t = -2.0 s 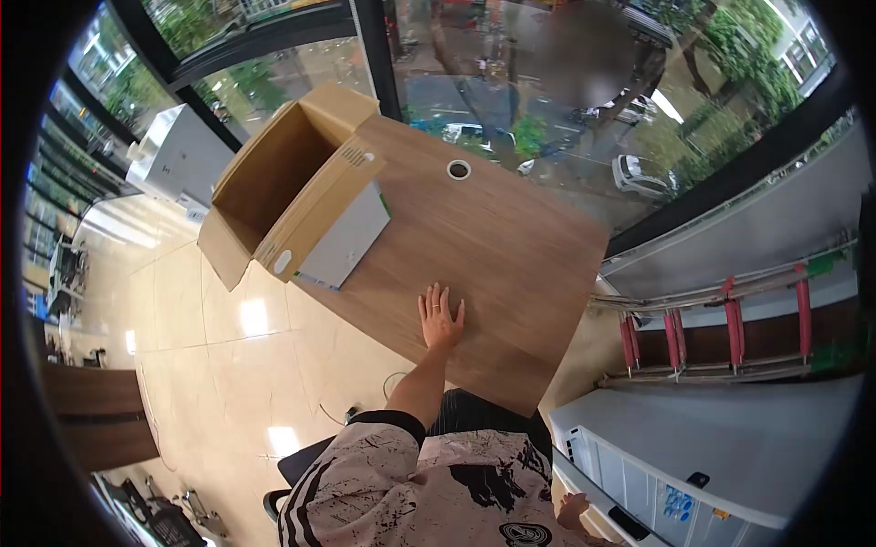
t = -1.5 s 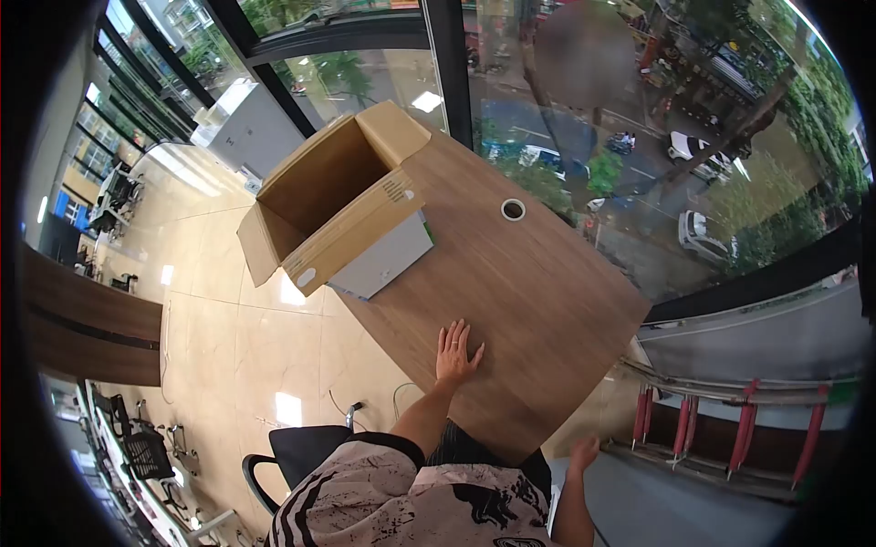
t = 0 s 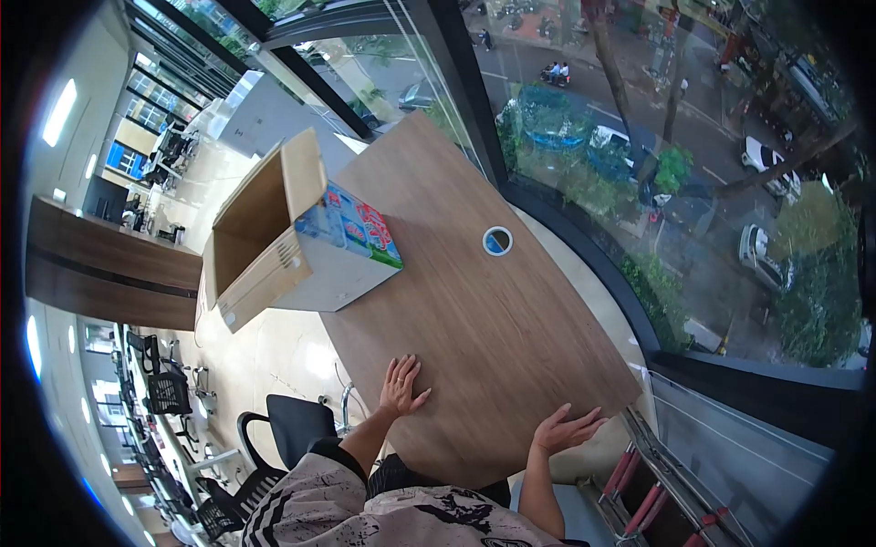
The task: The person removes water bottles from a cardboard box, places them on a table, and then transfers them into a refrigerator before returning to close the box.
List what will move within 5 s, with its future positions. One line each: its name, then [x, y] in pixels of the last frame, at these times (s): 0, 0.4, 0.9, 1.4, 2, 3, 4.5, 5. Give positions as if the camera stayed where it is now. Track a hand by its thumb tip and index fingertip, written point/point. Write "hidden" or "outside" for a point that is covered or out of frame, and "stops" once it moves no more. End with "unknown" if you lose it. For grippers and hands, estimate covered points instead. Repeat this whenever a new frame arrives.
left hand: [429, 393]/[418, 364] [434, 385]/[422, 358] [434, 395]/[425, 364] [417, 421]/[421, 382] [367, 506]/[380, 526] unknown
right hand: [569, 406]/[601, 410] [580, 400]/[608, 404] [522, 469]/[547, 471] [498, 478]/[510, 479] [479, 498]/[491, 499] [480, 533]/[483, 532] [469, 536]/[470, 534] [457, 535]/[457, 532]

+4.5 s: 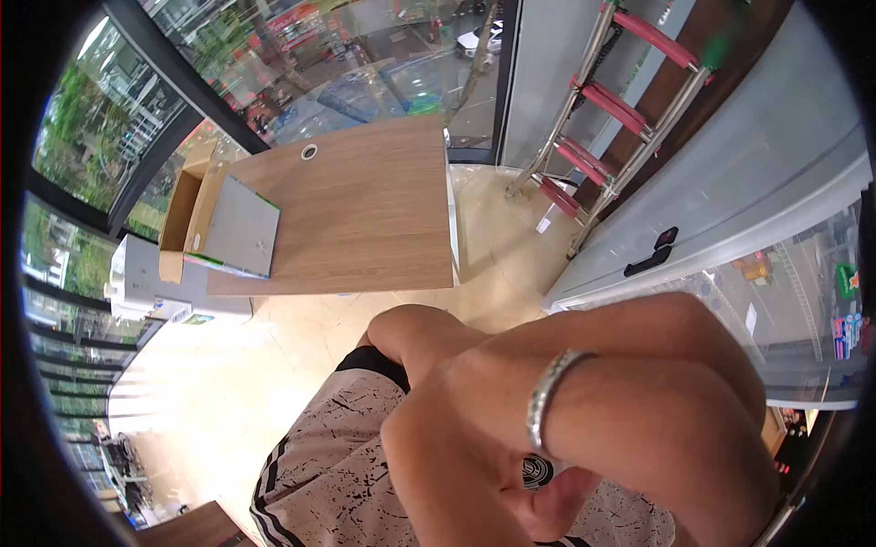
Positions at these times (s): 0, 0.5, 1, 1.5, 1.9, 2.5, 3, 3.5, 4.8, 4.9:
glass refrigerator door: [773, 308] [773, 308] [773, 308] [773, 308] [773, 308] [753, 359] [769, 352] [784, 336] [738, 377] [730, 414]
left hand: [593, 474]/outside [486, 457]/outside [434, 254]/[447, 231] [373, 261]/[358, 245] [374, 260]/[359, 246] [373, 258]/[359, 245] [369, 256]/[357, 244] [389, 270]/[371, 262] [375, 307]/[348, 285] [384, 298]/[359, 272]
right hand: [562, 347]/[565, 353] [554, 357]/[556, 363] [542, 366]/[544, 372] [531, 365]/[542, 373] [596, 278]/[615, 270] [613, 275]/[623, 272] [610, 266]/[618, 265] [600, 271]/[612, 268] [563, 336]/[574, 353] [561, 374]/[577, 395]

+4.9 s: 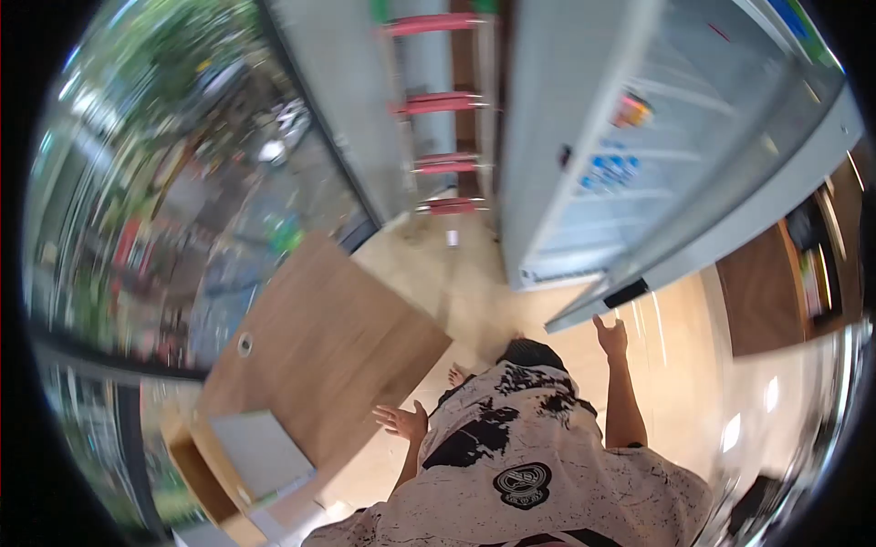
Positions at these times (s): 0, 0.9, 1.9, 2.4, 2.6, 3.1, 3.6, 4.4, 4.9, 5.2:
glass refrigerator door: [725, 212] [743, 252] stops
blue-capped water bottle: hidden [599, 168] hidden hidden hidden [319, 367] [325, 363] [316, 371] stops
blue-capped water bottle: hidden [618, 167] [630, 204] [486, 303] [382, 336] [331, 350] stops
blue-capped water bottle: hidden [633, 166] [638, 183] [532, 271] [423, 303] [350, 330] stops
left hand: [416, 401]/[378, 402] [606, 188]/[594, 158] [626, 216]/[624, 200] [493, 310]/[475, 301] [395, 340]/[377, 330] [337, 351]/[320, 345] [332, 352]/[315, 343] [610, 195]/[605, 174] [601, 150]/[595, 134] [604, 152]/[597, 143]
right hand: [591, 316]/[614, 317] [629, 389]/[635, 387] [636, 185]/[641, 178] [529, 276]/[528, 264] [428, 301]/[426, 289] [347, 334]/[339, 320] [487, 295]/[489, 276] [614, 174]/[629, 167] [603, 163]/[611, 153] [612, 164]/[618, 156]

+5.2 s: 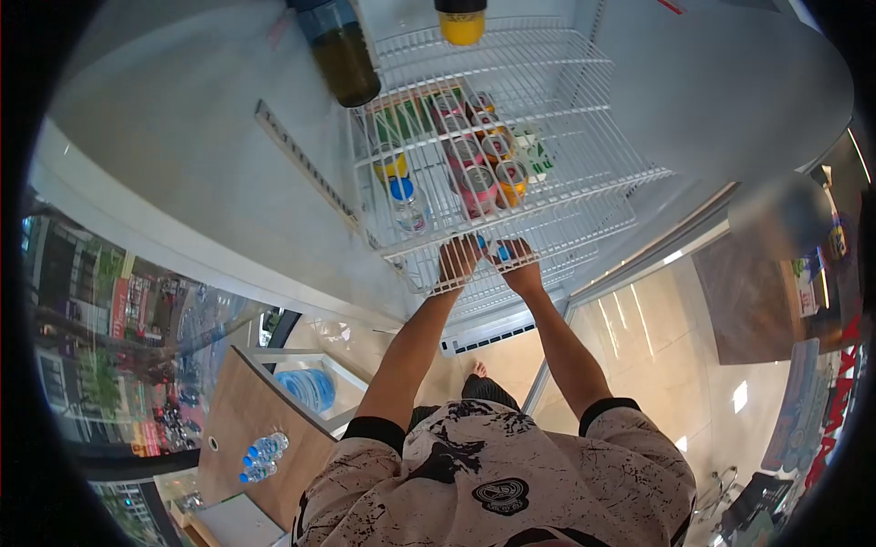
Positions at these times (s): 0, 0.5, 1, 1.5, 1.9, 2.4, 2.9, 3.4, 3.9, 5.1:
glass refrigerator door: [691, 356] [691, 356] [691, 356] [691, 356] [691, 356] [689, 401] [693, 402] [682, 354] [483, 336] [483, 336]
blue-capped water bottle: [456, 256] [472, 294] [358, 423] [284, 498] [283, 495] stops
blue-capped water bottle: [479, 248] [496, 290] [421, 423] [287, 486] [267, 482] stops
blue-capped water bottle: [502, 256] [516, 304] [458, 378] [287, 465] [268, 470] [274, 467] stops
left hand: [481, 241]/[466, 234] [496, 296]/[484, 281] [432, 428]/[418, 416] [299, 482]/[287, 476] [275, 476]/[264, 474] [282, 479]/[268, 473] [281, 483]/[265, 478] [304, 514]/[298, 523] [444, 527]/[453, 531] outside
right hand: [490, 260]/[499, 245] [505, 305]/[519, 297] [448, 375]/[458, 366] [292, 468]/[286, 458] [275, 478]/[265, 462] [452, 450]/[475, 459] [448, 443]/[476, 427] [456, 445]/[459, 434] [457, 419]/[468, 415] [323, 492]/[328, 486]

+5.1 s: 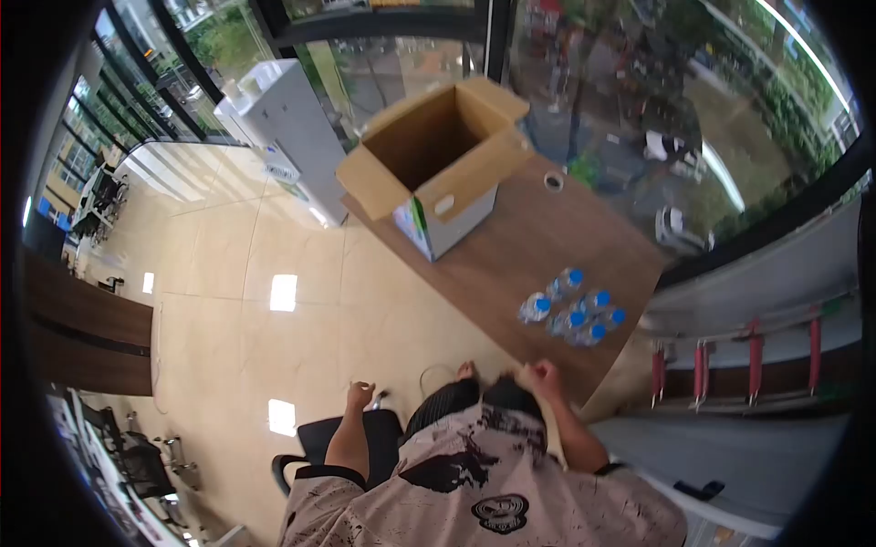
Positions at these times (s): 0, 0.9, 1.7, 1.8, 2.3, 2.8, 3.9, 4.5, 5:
open cardboard box: [438, 164] [438, 164] [466, 194] [476, 192] [475, 203] [452, 216] [464, 242] [462, 211] [488, 206]
blue-capped water bottle: [534, 308] [536, 313] [449, 137] [438, 151] hidden hidden hidden [476, 252] [476, 252]
left hand: [377, 388]/[369, 389] [366, 132]/[363, 114] [388, 166]/[389, 145] [387, 170]/[391, 140] [377, 196]/[389, 164] [363, 199]/[383, 173] [356, 245]/[360, 229] [387, 248]/[378, 229] [431, 255]/[429, 242]
right hand: [526, 367]/[533, 373] [524, 307]/[548, 317] [435, 142]/[455, 129] [427, 155]/[444, 143] [443, 224]/[443, 220] [422, 256]/[427, 252] [406, 222]/[418, 225] [488, 238]/[499, 248] [539, 229]/[545, 240]

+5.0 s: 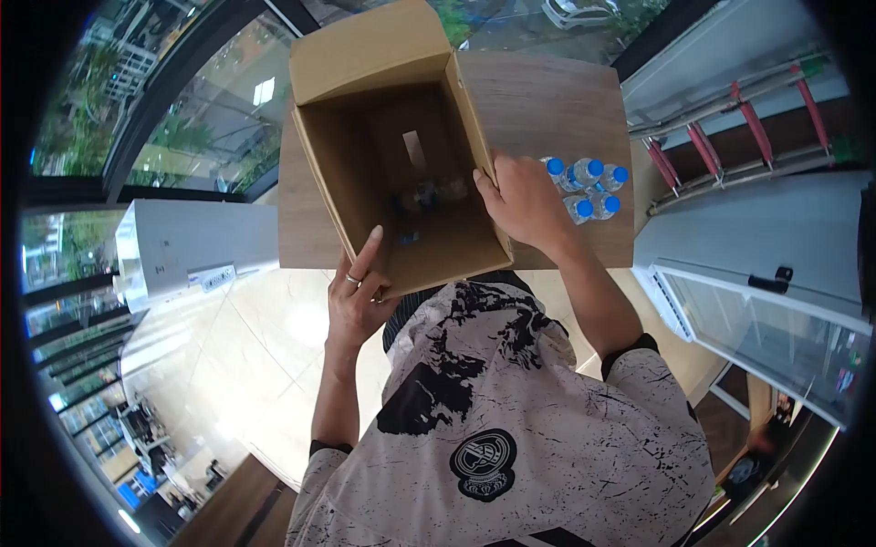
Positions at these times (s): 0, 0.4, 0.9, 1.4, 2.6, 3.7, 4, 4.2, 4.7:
open cardboard box: [400, 164] [407, 162] [412, 157] [420, 159] [427, 158] [427, 160] [412, 156] [421, 160] [421, 160]
blue-capped water bottle: [552, 170] [552, 170] [547, 171] hidden hidden [433, 178] stops
left hand: [395, 286]/[382, 284] [398, 286]/[404, 272] [395, 281]/[397, 271] [395, 284]/[401, 277] stops
right hand: [479, 175]/[494, 177] [553, 167]/[552, 182] [520, 170]/[529, 173] [541, 185]/[558, 177] [427, 166]/[423, 158] [428, 156]/[430, 152] [397, 197]/[393, 188] [611, 204]/[618, 194] [555, 193]/[588, 207]

